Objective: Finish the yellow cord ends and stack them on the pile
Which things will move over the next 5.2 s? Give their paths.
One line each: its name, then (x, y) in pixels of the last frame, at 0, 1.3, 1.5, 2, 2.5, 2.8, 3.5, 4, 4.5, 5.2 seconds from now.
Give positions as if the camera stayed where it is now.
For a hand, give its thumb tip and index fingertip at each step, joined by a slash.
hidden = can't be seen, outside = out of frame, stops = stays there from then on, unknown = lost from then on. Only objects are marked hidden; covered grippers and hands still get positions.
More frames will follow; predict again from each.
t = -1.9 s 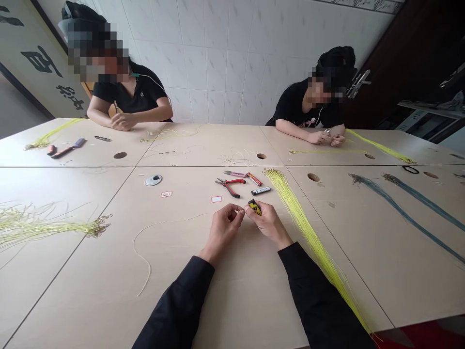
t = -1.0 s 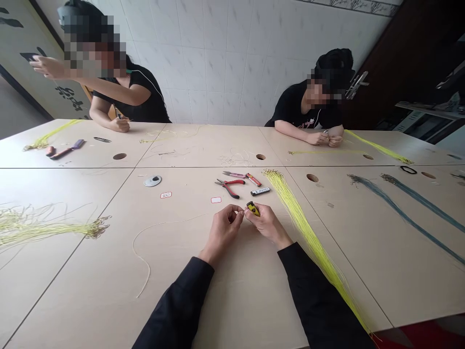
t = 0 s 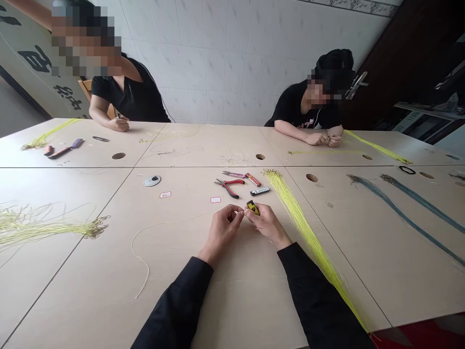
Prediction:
right hand: (243, 209)/(247, 214) (242, 210)/(250, 217) (243, 210)/(250, 217) (243, 210)/(249, 216) (244, 205)/(244, 210) (244, 205)/(245, 210) (247, 203)/(254, 221) stops

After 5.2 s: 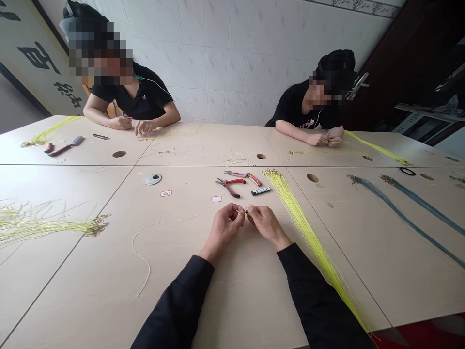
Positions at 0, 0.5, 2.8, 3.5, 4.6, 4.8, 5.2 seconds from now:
yellow and black utility knife: (248, 214) (249, 214) outside (285, 160) (263, 196) (272, 203) (268, 204)
single yellow cord: (158, 223) (158, 223) outside hidden hidden hidden hidden
left hand: (246, 210)/(244, 216) (246, 210)/(244, 216) (238, 213)/(244, 212) (239, 212)/(245, 212) (239, 213)/(245, 212) (226, 210)/(233, 210) (89, 209)/(98, 203)
right hand: (247, 205)/(255, 223) (248, 206)/(255, 223) outside (281, 164)/(282, 166) (261, 197)/(260, 197) (263, 206)/(263, 205) (264, 208)/(260, 206)

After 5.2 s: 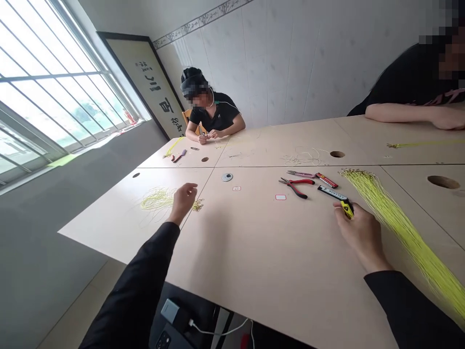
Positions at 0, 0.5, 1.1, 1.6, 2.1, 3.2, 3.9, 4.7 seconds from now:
yellow and black utility knife: (346, 207) (346, 208) (347, 208) (347, 207) (348, 208) (347, 208) (345, 207) (318, 206)
left hand: (196, 191)/(199, 188) (190, 202)/(198, 196) (196, 200)/(198, 201) (195, 197)/(197, 199) (182, 185)/(185, 180) unknown
right hand: (339, 210)/(333, 207) (338, 210)/(333, 208) (338, 210)/(334, 208) (338, 209)/(334, 208) (338, 209)/(334, 208) (337, 209)/(333, 208) (338, 209)/(333, 207) (305, 202)/(303, 209)

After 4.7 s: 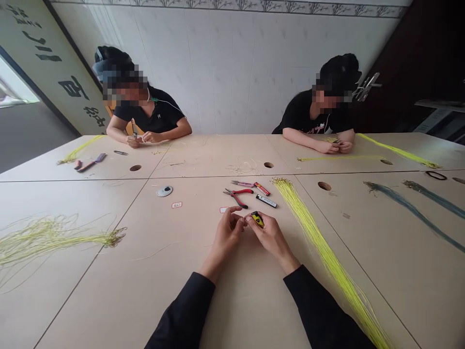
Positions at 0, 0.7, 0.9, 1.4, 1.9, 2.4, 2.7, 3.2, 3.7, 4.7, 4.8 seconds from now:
left hand: (245, 219)/(242, 211) (246, 221)/(246, 224) (244, 220)/(245, 223) (248, 220)/(249, 221) (245, 221)/(250, 221) (247, 223)/(248, 221) (247, 222)/(247, 226) (245, 221)/(246, 225) (245, 220)/(245, 224) (248, 222)/(246, 228) (247, 222)/(246, 228)

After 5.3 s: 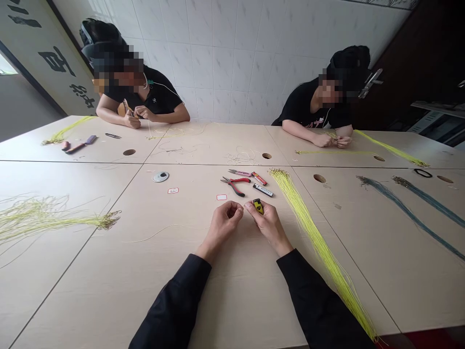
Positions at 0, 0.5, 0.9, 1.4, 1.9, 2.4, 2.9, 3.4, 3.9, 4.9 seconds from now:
right hand: (247, 203)/(249, 211) (245, 206)/(245, 208) (245, 206)/(245, 211) (244, 207)/(244, 209) (244, 207)/(249, 215) (242, 210)/(248, 217) (244, 207)/(247, 216) (245, 205)/(249, 215) (255, 197)/(250, 214) (247, 204)/(245, 209)

